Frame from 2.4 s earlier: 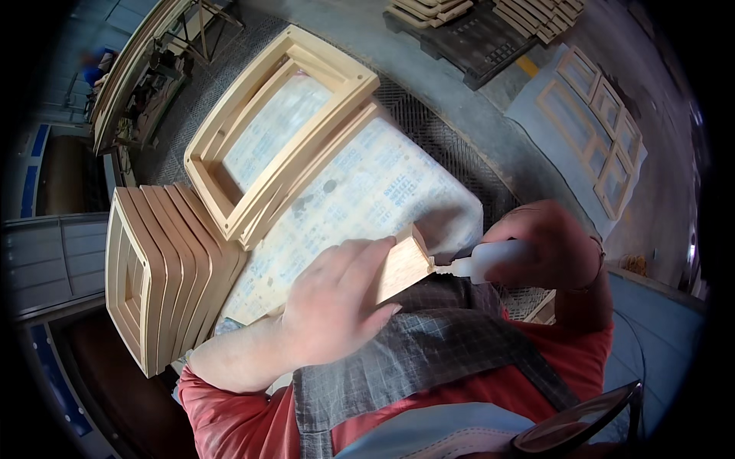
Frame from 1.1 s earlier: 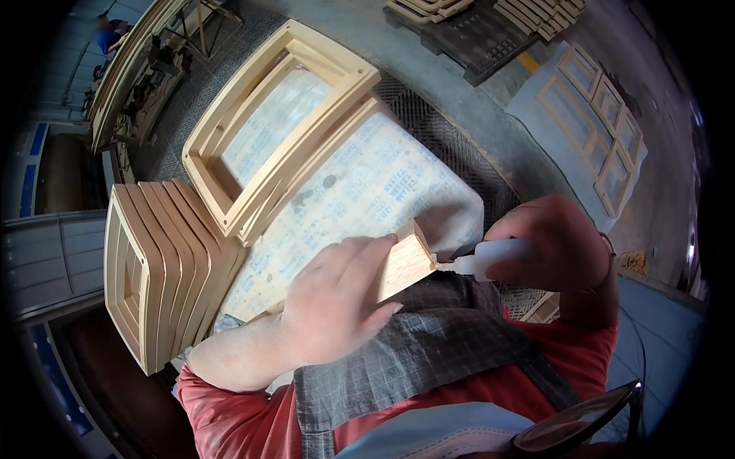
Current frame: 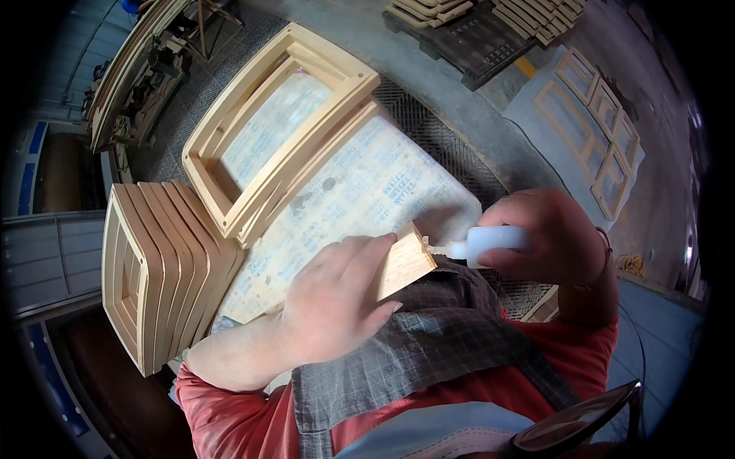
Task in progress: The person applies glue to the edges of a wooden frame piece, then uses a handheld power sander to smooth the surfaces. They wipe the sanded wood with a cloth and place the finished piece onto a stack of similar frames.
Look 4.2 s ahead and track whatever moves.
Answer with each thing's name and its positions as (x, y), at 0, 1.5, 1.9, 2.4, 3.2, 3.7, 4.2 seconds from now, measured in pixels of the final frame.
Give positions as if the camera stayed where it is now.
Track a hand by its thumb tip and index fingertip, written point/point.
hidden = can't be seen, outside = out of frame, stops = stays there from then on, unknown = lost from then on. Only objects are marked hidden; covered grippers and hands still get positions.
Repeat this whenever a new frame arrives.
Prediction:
white plastic glue bottle: (487, 246) (481, 235) (483, 238) (480, 231) (476, 236) (478, 238) (485, 250)
right hand: (486, 260)/(480, 242) (474, 250)/(476, 226) (477, 251)/(477, 230) (477, 242)/(470, 219) (475, 247)/(474, 219) (477, 249)/(475, 225) (485, 264)/(478, 238)

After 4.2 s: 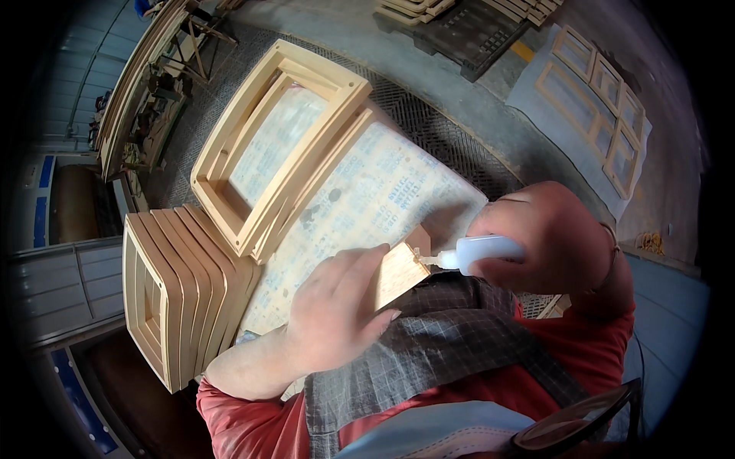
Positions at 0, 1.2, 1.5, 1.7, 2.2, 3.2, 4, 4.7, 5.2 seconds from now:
white plastic glue bottle: (481, 254) (475, 246) (487, 261) (477, 209) (421, 200) (411, 208) (406, 207) (378, 193) (393, 201)
right hand: (482, 269)/(473, 243) (477, 262)/(471, 235) (487, 275)/(481, 247) (476, 226)/(464, 189) (428, 225)/(404, 205) (422, 281)/(378, 202) (427, 275)/(372, 206) (420, 271)/(344, 191) (428, 260)/(356, 190)

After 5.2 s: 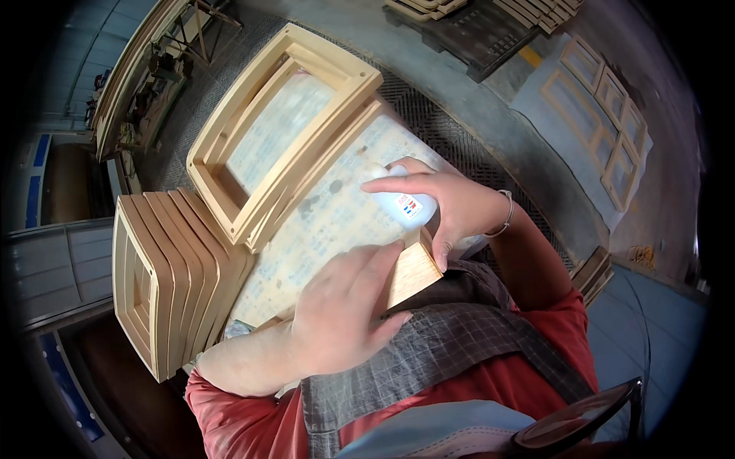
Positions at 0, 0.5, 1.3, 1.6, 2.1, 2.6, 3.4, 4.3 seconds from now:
white plastic glue bottle: (403, 199) (397, 208) (392, 192) (423, 178) (484, 218) (486, 225) (492, 239) (507, 256)
left hand: (399, 317)/(399, 244) (408, 318)/(406, 240) (408, 318)/(404, 239) (402, 320)/(400, 245) (413, 313)/(423, 248) (418, 327)/(437, 266) (423, 329)/(436, 271) (411, 329)/(431, 301)
right hand: (433, 261)/(366, 184) (430, 276)/(358, 195) (421, 264)/(360, 162) (425, 191)/(396, 157) (481, 230)/(476, 162) (485, 238)/(476, 171) (488, 258)/(485, 216) (502, 272)/(496, 243)

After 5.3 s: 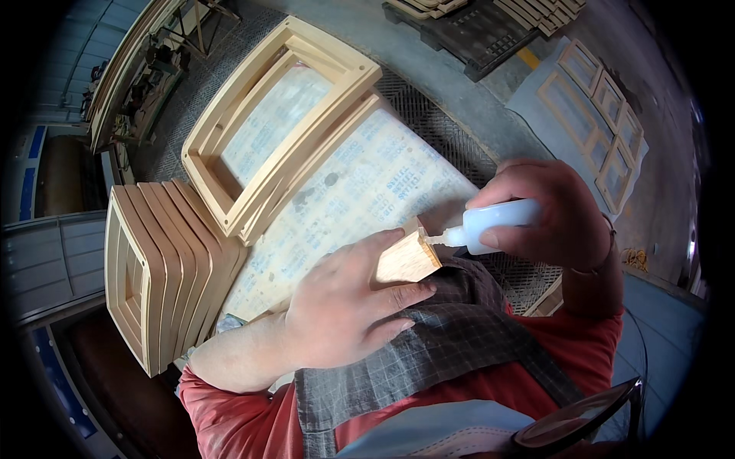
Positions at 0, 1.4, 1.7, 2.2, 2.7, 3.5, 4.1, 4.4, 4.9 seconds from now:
light wooden frame: (405, 260) (404, 240) (310, 296) (306, 273) (294, 295) (233, 361) (233, 361) (254, 341) (257, 344)
white plastic glue bottle: (494, 225) (403, 174) (405, 179) (402, 158) (365, 175) (356, 178) (356, 180) (358, 177) (362, 186)
red handheld power sander: hidden hidden (287, 382) (324, 326) (317, 384) (380, 268) (380, 280) (400, 287) (380, 313)
left hand: (409, 323)/(430, 290) (403, 305)/(424, 278) (359, 380)/(372, 366) (343, 326)/(304, 313) (316, 381)/(288, 369) (366, 300)/(344, 226) (360, 313)/(352, 235) (385, 299)/(381, 232) (372, 324)/(369, 267)
right hand: (491, 240)/(479, 212) (400, 184)/(392, 173) (402, 186)/(394, 173) (403, 160)/(398, 154) (367, 182)/(352, 165) (360, 185)/(344, 181) (361, 185)/(343, 179) (361, 183)/(339, 179) (361, 187)/(345, 182)

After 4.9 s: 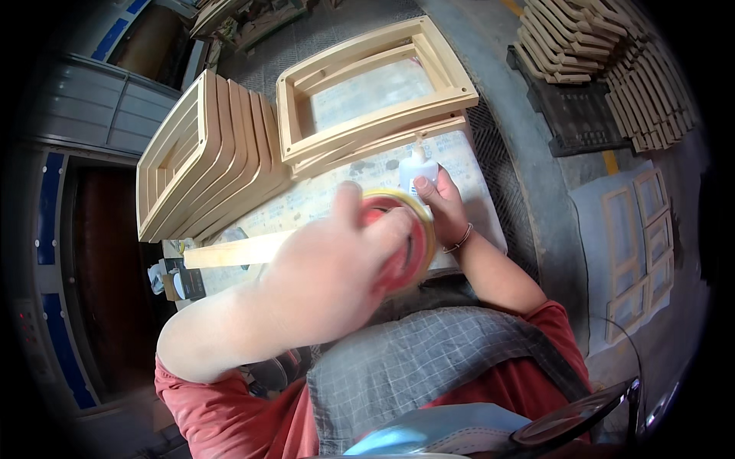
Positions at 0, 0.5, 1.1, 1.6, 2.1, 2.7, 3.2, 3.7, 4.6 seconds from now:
light wooden frame: (264, 249) (252, 256) (383, 233) (344, 240) (260, 242) (274, 226) (318, 233) (300, 238) (324, 227)
white plastic glue bottle: (419, 176) (421, 180) (421, 180) (427, 180) (450, 173) (459, 162) (449, 172) (436, 166) (461, 170)
red handheld power sander: (394, 242) (371, 234) (325, 248) (279, 239) (249, 265) (245, 273) (213, 265) (299, 261) (220, 267)
left hand: (374, 268)/(399, 219) (361, 266)/(381, 211) (312, 284)/(319, 229) (273, 262)/(263, 215) (278, 265)/(265, 222) (281, 277)/(272, 235) (220, 277)/(199, 253) (417, 280)/(426, 247) (224, 261)/(214, 236)
right hand: (418, 175)/(407, 166) (419, 179)/(412, 167) (422, 176)/(414, 172) (425, 175)/(420, 169) (450, 174)/(441, 163) (463, 167)/(453, 159) (449, 170)/(444, 162) (426, 161)/(422, 166) (462, 170)/(454, 161)

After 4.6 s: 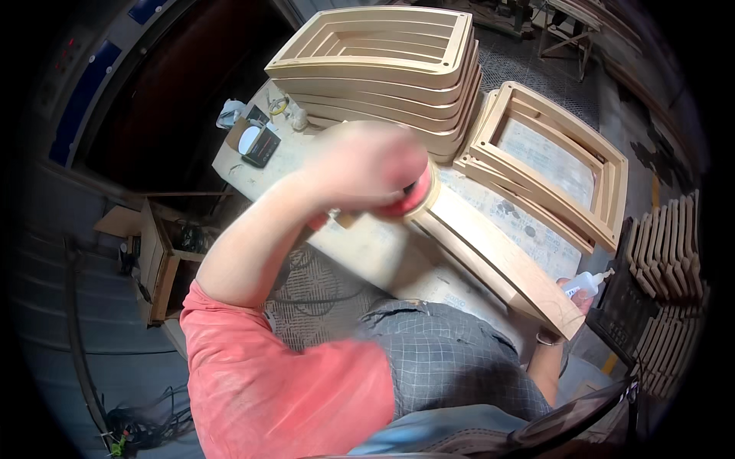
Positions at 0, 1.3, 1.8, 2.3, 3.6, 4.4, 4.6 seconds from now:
light wooden frame: (454, 226) (484, 244) (480, 233) (485, 238) (446, 212) (441, 207) (448, 212)
white plastic glue bottle: (581, 287) (574, 272) (614, 274) (571, 245) (588, 258) stops
red handheld power sander: (404, 190) (474, 226) (433, 286) hidden (418, 238) (439, 247) (404, 224)
left hand: (402, 186)/(408, 153) (449, 236)/(478, 194) (409, 301)/(436, 270) (501, 292)/(506, 281) (438, 219)/(437, 212) (447, 243)/(435, 243) (413, 219)/(407, 217)
right hand: (585, 289)/(580, 277) (578, 273)/(570, 261) (619, 271)/(612, 260) (568, 263)/(575, 242) (577, 262)/(591, 252) stops

